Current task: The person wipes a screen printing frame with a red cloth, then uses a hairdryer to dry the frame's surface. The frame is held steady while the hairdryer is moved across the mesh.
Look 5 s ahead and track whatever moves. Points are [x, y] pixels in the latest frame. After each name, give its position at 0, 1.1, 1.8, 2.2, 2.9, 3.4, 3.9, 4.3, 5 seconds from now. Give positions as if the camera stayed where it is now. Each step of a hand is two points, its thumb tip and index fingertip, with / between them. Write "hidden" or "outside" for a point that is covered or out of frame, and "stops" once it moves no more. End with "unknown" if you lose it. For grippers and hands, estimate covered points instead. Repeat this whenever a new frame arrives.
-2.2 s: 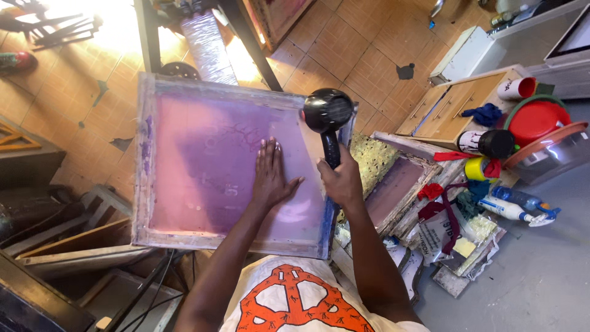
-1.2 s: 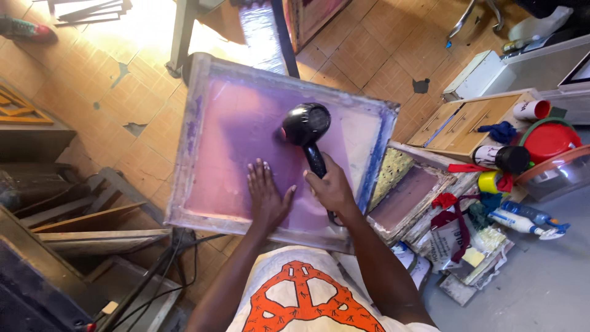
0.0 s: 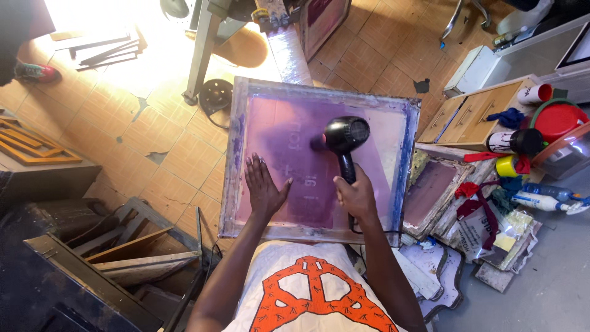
black hairdryer: [345, 141] [285, 95] [273, 138] [281, 180] [269, 210] [317, 224] [351, 239] [375, 249] [399, 256]
left hand: [294, 180]/[262, 159] [281, 176]/[248, 160] [250, 177]/[228, 165] [236, 204]/[237, 201] [233, 229]/[236, 223] [265, 222]/[268, 217] [299, 222]/[303, 213] [313, 217]/[313, 203] [332, 222]/[331, 205]
right hand: [336, 179]/[339, 169] [287, 136]/[289, 131] [282, 172]/[281, 164] [290, 213]/[290, 203] [282, 247]/[280, 241] [317, 264]/[317, 257] [338, 277]/[339, 268] [357, 282]/[359, 272] [376, 283]/[378, 277]

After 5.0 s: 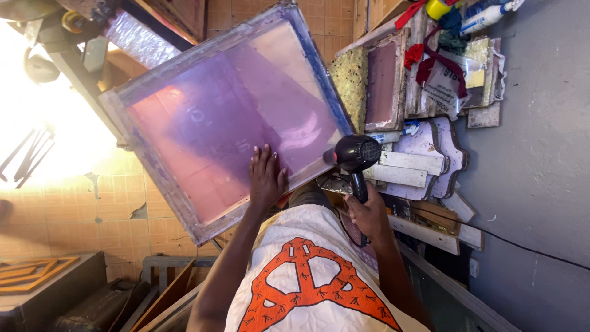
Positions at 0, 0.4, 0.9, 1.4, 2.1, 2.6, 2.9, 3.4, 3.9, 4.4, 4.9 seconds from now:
black hairdryer: [356, 159] [374, 154] [380, 131] [362, 91] [337, 37] outside [300, 10] [280, 53] [261, 78] [285, 128] [244, 138]
left hand: [286, 169]/[276, 156] [302, 160]/[295, 147] [316, 143]/[311, 133] [306, 131]/[297, 119] [324, 111]/[288, 93] [310, 93]/[276, 77] [310, 94]/[275, 84] [309, 125]/[285, 115] [275, 161]/[249, 153] [261, 166]/[226, 160] [254, 171]/[222, 165]
right hand: [348, 197]/[349, 190] [362, 191]/[362, 186] [376, 166]/[377, 165] [367, 128]/[367, 126] [348, 76]/[348, 72] [324, 38]/[324, 32] [318, 50]/[317, 46] [300, 91]/[301, 86] [282, 119]/[280, 113] [302, 164]/[299, 154] [267, 175]/[263, 163]

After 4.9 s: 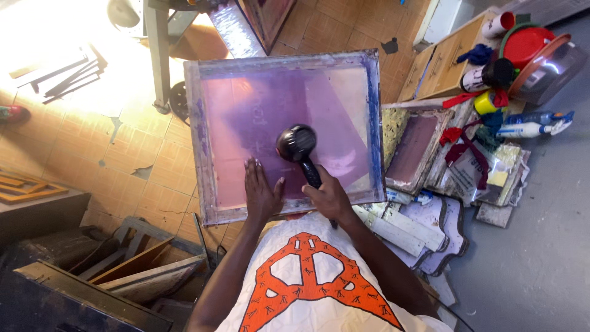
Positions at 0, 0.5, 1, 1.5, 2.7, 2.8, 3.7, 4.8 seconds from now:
black hairdryer: [298, 148] [259, 133] [225, 136] [245, 150] [293, 169] [296, 172] [225, 201] [353, 206]
left hand: [286, 180]/[259, 163] [262, 183]/[252, 172] [257, 188]/[258, 187] [243, 202]/[243, 202] [263, 182]/[243, 162] [269, 196]/[248, 174] [203, 240]/[212, 240] [299, 192]/[300, 186]
right hand: [304, 188]/[304, 177] [269, 172]/[272, 165] [248, 173]/[245, 155] [264, 185]/[263, 172] [296, 208]/[298, 199] [298, 210]/[301, 201] [246, 232]/[241, 218] [343, 243]/[344, 241]

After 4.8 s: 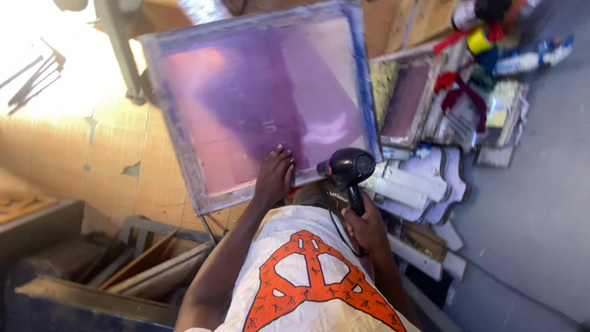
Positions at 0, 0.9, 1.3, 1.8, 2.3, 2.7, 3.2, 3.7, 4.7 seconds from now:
black hairdryer: [350, 172] [402, 134] [400, 86] [395, 40] [380, 12] outside [311, 6] [265, 10] [246, 39]
left hand: [292, 166]/[292, 160] [341, 145]/[329, 121] [352, 120]/[338, 97] [346, 98]/[328, 78] [319, 80]/[294, 63] [316, 67]/[292, 50] [272, 72]/[246, 56] [271, 91]/[247, 67] [254, 108]/[225, 98]
right hand: [344, 211]/[345, 209] [390, 170]/[390, 166] [395, 126]/[396, 123] [394, 79]/[397, 77] [379, 57]/[379, 51] [362, 45]/[362, 36] [317, 55]/[316, 50] [268, 62]/[268, 53] [256, 81]/[256, 76]

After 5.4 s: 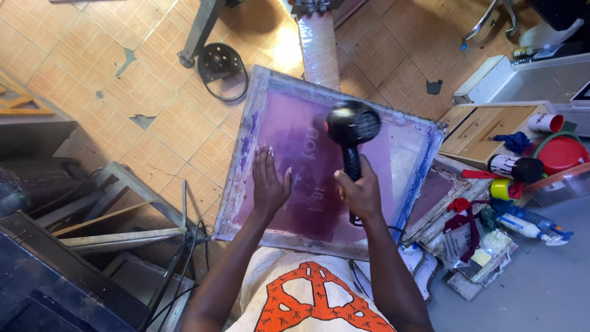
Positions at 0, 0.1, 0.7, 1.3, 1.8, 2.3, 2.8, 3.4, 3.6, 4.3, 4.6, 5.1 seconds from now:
black hairdryer: [352, 130] [357, 124] [325, 96] [374, 117] [374, 163] [270, 209] [297, 232] [389, 260] [417, 267] [429, 237] [431, 239] [515, 324]
screen printing frame with pink-purple mesh: [327, 166] [327, 166] [327, 166] [327, 166] [327, 166] [327, 166] [327, 166] [327, 166] [327, 166] [327, 166] [337, 185] [372, 238]
left hand: [291, 167]/[272, 150] [288, 168]/[271, 151] [296, 161]/[279, 142] [305, 165]/[285, 143] [300, 179]/[290, 157] [248, 228]/[248, 224] [245, 255]/[250, 248] [307, 255]/[293, 234] [296, 250]/[290, 227] [260, 237]/[285, 222] [279, 260]/[308, 245] [320, 317]/[369, 305]
right hand: [337, 172]/[341, 168] [340, 167]/[344, 162] [312, 142]/[316, 137] [354, 159]/[359, 153] [357, 204]/[361, 196] [283, 253]/[281, 233] [312, 275]/[308, 256] [384, 300]/[384, 287] [405, 303]/[407, 288] [408, 272]/[410, 267] [401, 275]/[407, 273] outside/[460, 326]

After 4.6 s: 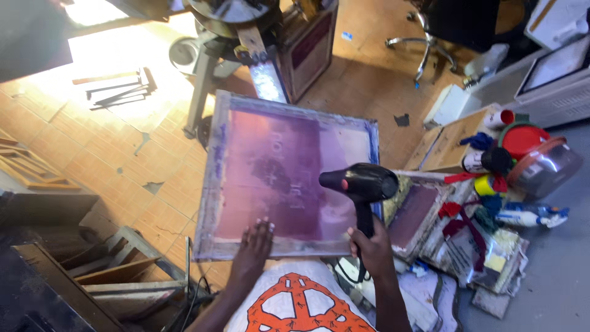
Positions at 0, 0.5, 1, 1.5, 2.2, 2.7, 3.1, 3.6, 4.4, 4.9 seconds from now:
black hairdryer: [365, 188] [425, 218] [416, 246] [356, 208] [351, 213] [314, 219] [275, 199] [283, 254] [333, 251] [319, 209]
screen printing frame with pink-purple mesh: [293, 175] [306, 188] [331, 126] [304, 116] [287, 166] [293, 189] [296, 186] [289, 195] stops
left hand: [251, 254]/[271, 227] [268, 262]/[299, 228] [224, 165]/[172, 165] [230, 129]/[174, 143] [205, 180]/[189, 205] [210, 227]/[211, 243] [216, 231]/[215, 238] [233, 241]/[237, 241] [251, 252]/[242, 233] [250, 253]/[239, 233]
right hand: [349, 228]/[356, 227] [387, 266]/[388, 240] [375, 274]/[374, 251] [340, 238]/[344, 236] [341, 248]/[343, 241] [313, 252]/[318, 250] [264, 234]/[269, 234] [275, 293]/[284, 276] [316, 283]/[327, 275] [301, 240]/[309, 234]

